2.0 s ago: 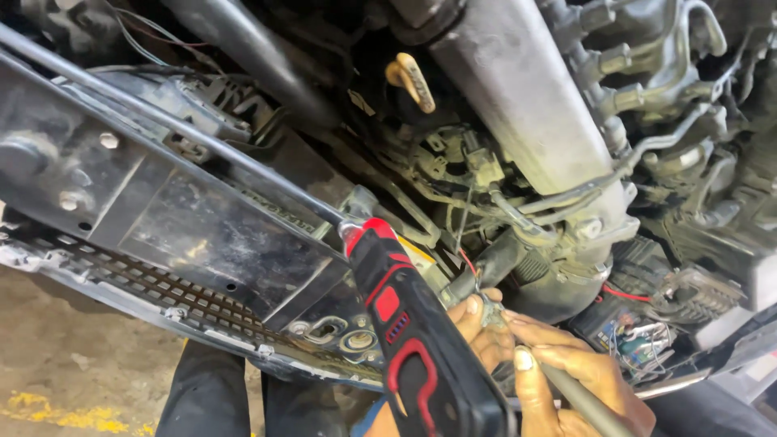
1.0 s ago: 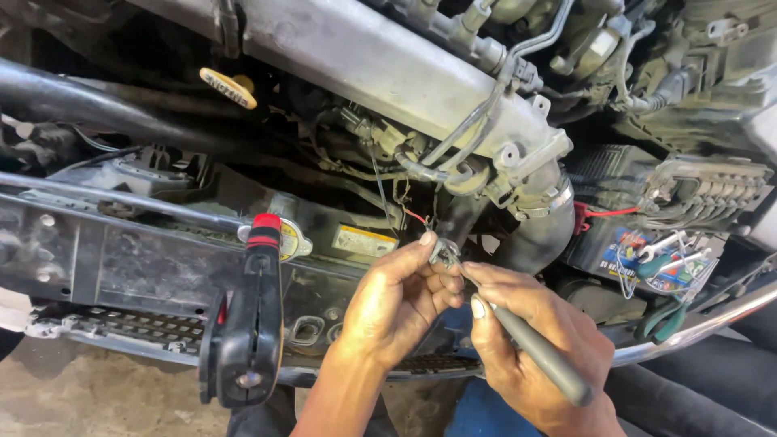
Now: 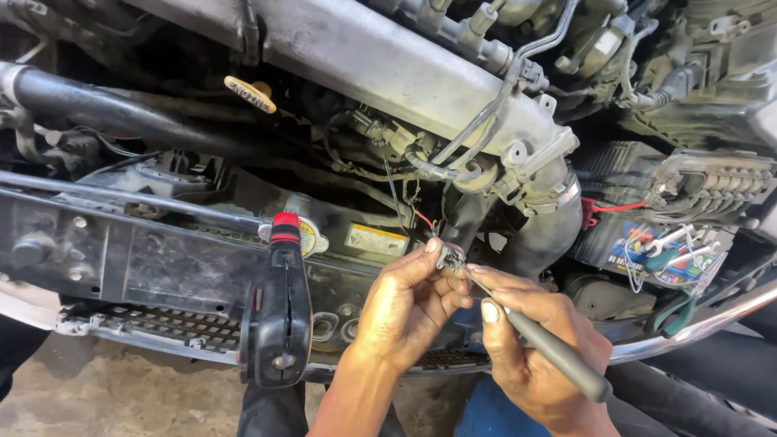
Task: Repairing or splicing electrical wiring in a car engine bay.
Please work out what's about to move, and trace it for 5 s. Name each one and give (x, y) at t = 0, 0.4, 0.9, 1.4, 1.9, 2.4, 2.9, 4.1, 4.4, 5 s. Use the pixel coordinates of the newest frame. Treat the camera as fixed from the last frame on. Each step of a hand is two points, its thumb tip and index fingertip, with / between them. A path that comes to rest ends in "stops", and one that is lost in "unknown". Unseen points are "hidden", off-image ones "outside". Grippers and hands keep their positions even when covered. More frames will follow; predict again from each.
grey-handled pick tool: (544, 342) (547, 346) (530, 337) (519, 323) (505, 340) (515, 333) (512, 337) (528, 326) (532, 324) (516, 311)
left hand: (429, 241)/(451, 257) (429, 241)/(449, 259) (431, 244)/(452, 261) (433, 246)/(453, 263) (429, 243)/(447, 259) (428, 244)/(446, 258) (432, 247)/(451, 260) (415, 259)/(443, 267) (411, 253)/(437, 262) (418, 253)/(433, 255)
right hand: (489, 300)/(505, 291) (489, 299)/(504, 297) (479, 296)/(494, 289) (472, 285)/(481, 276) (463, 286)/(473, 283) (469, 277)/(483, 277) (461, 282)/(477, 287) (470, 283)/(484, 281) (476, 284)/(489, 282) (466, 279)/(474, 272)

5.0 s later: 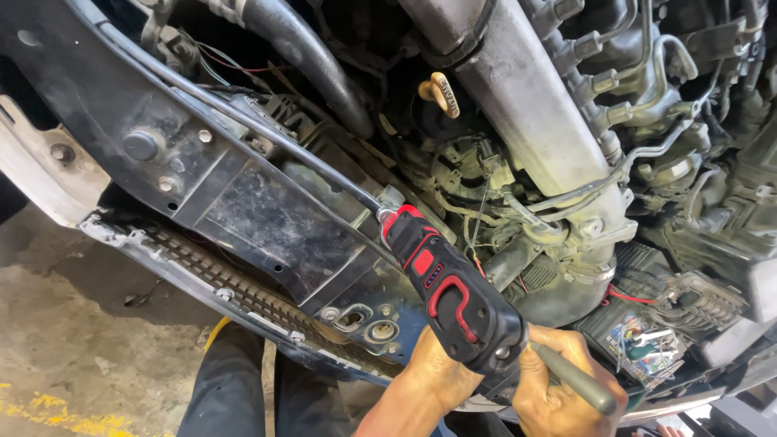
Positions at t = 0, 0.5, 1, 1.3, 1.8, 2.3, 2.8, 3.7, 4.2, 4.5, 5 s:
small grey wire connector: hidden hidden (504, 308) (491, 307) (500, 304) (508, 313) (508, 317) (496, 319) (490, 318) stops
grey-handled pick tool: (568, 374) (558, 383) (572, 369) (519, 361) (508, 345) (529, 349) (533, 347) (532, 366) (527, 358) (524, 357) (519, 360)
small green-handled screwdriver: (642, 348) (642, 348) (642, 348) (652, 348) (665, 348) outside (538, 383) (533, 367) hidden hidden hidden
left hand: (478, 296)/(488, 303) (487, 304)/(498, 314) (488, 295)/(500, 304) (483, 294)/(493, 300) (496, 289)/(508, 300) (501, 301)/(513, 309) (500, 306)/(519, 311) (487, 305)/(501, 316) (484, 303)/(497, 311) (484, 303)/(495, 311) (479, 306)/(493, 318)
right hand: (524, 333)/(534, 329) (515, 335)/(531, 333) (532, 345)/(559, 311) (655, 385)/(645, 384) (639, 331)/(632, 350) outside (526, 400)/(523, 369) (523, 375)/(523, 343) (521, 370)/(525, 342) (516, 369)/(519, 342) (516, 377)/(516, 351)

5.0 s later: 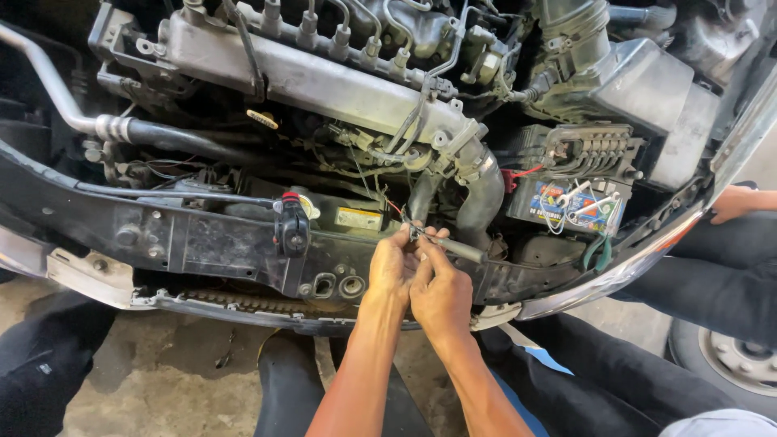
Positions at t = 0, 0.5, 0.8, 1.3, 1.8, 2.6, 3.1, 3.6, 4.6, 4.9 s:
small grey wire connector: (415, 231) (413, 234) (414, 232) (412, 231) (408, 225) (407, 215) (405, 216) (406, 211) (418, 220) (416, 218)
grey-handled pick tool: (454, 246) (447, 233) (451, 232) (448, 231) (473, 275) (497, 219) (515, 202) (434, 198) (447, 209) (495, 217)
small green-handled screwdriver: hidden hidden hidden hidden hidden (491, 225) (489, 221) (432, 173) (444, 187) (493, 197)
left hand: (404, 224)/(416, 226) (405, 225)/(420, 228) (405, 225)/(418, 228) (401, 225)/(414, 230) (398, 217)/(412, 216) (409, 221)/(422, 213) (405, 220)/(420, 211) (405, 222)/(420, 214) (411, 228)/(414, 227) (410, 227)/(413, 227)
right hand: (425, 255)/(420, 238) (422, 256)/(419, 237) (423, 256)/(420, 237) (425, 252)/(417, 235) (447, 260)/(458, 254) (535, 194)/(506, 201) (534, 194)/(504, 198) (415, 196)/(416, 199) (426, 207)/(424, 215) (473, 203)/(462, 212)

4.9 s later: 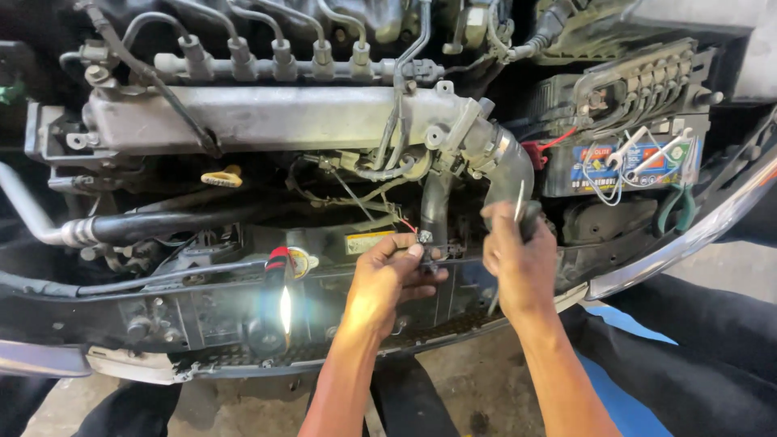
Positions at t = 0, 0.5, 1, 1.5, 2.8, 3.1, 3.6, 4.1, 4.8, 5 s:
small grey wire connector: (425, 238) (430, 229) (420, 222) (425, 230) (443, 246) (446, 245) (444, 236) (432, 245) (392, 238) (387, 241)
grey-handled pick tool: (526, 227) (515, 279) (524, 261) (538, 234) (563, 249) (548, 245) (484, 251) (421, 269) (448, 244) (448, 242)
small green-handled screwdriver: (518, 211) (502, 284) (507, 264) (514, 236) (603, 244) (580, 242) (497, 243) (410, 245) (434, 225) (441, 219)
left hand: (419, 251)/(423, 250) (431, 248)/(431, 240) (398, 212)/(420, 210) (405, 218)/(429, 214) (428, 238)/(443, 232) (429, 236)/(445, 230) (427, 236)/(442, 225) (414, 243)/(426, 234) (374, 243)/(389, 233) (373, 245)/(386, 232)
right hand: (494, 213)/(481, 223) (499, 270)/(489, 270) (655, 256)/(619, 268) (541, 214)/(510, 234) (566, 260)/(556, 226) (559, 264)/(536, 231) (456, 243)/(460, 220) (389, 264)/(419, 245) (408, 235)/(420, 238) (412, 234)/(423, 232)

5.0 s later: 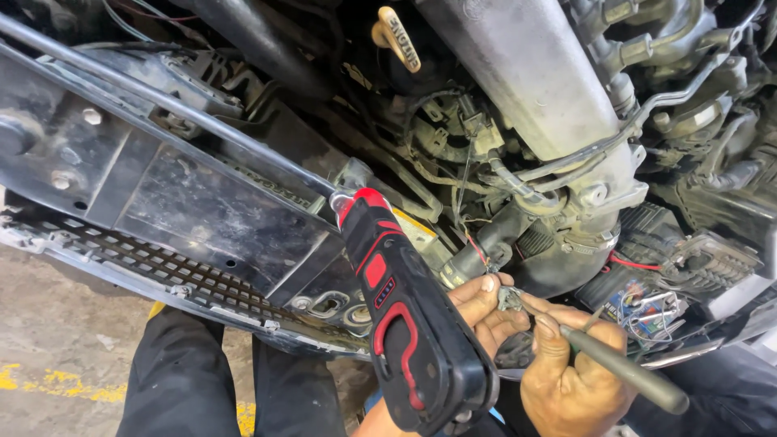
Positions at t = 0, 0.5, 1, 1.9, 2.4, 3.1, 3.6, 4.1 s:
grey-handled pick tool: (617, 365) (660, 388) (610, 368) (567, 355) (629, 375) (614, 356) (615, 360) (606, 364)
small green-handled screwdriver: (664, 357) (686, 351) (665, 345) hidden hidden (572, 326) (568, 329) (562, 324)
left hand: (488, 290)/(504, 282) (506, 317)/(514, 301) (476, 346)/(498, 335) (485, 288)/(502, 286) (479, 289)/(500, 288) (467, 286)/(497, 289) (472, 296)/(482, 293) (474, 294)/(485, 290)
right hand: (545, 312)/(562, 319) (582, 329)/(604, 332) (539, 317)/(563, 318) (516, 310)/(527, 303) (546, 326)/(562, 327) (535, 324)/(543, 319) (532, 345)/(548, 318) (518, 362)/(546, 328)

